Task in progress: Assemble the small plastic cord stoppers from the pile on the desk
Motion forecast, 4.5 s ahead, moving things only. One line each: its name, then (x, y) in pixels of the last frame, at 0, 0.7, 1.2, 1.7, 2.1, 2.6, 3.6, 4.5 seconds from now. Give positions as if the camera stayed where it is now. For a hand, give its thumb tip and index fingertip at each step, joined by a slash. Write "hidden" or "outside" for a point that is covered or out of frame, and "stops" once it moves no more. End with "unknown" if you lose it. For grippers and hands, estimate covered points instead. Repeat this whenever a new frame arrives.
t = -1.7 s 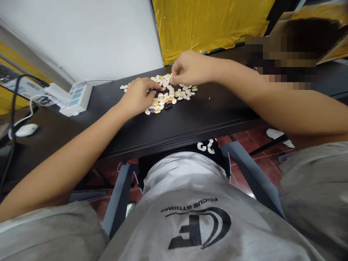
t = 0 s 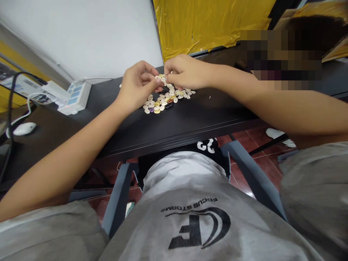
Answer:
small white button: (158, 78) (158, 77) (159, 77) (162, 80) (160, 78) (155, 67) hidden hidden
metal pin tool with red end: hidden (164, 80) (164, 80) (165, 82) (168, 79) (172, 74) hidden (175, 82)
left hand: (168, 75)/(164, 72) (171, 71)/(165, 77) (170, 74)/(161, 77) (169, 79)/(166, 76) (174, 80)/(163, 80) (171, 66)/(159, 68) (166, 94)/(166, 96) (160, 95)/(166, 93)
right hand: (168, 81)/(171, 87) (167, 80)/(171, 85) (168, 79)/(170, 84) (167, 84)/(167, 89) (162, 88)/(168, 84) (158, 66)/(164, 68) (180, 91)/(190, 92) (174, 92)/(173, 87)

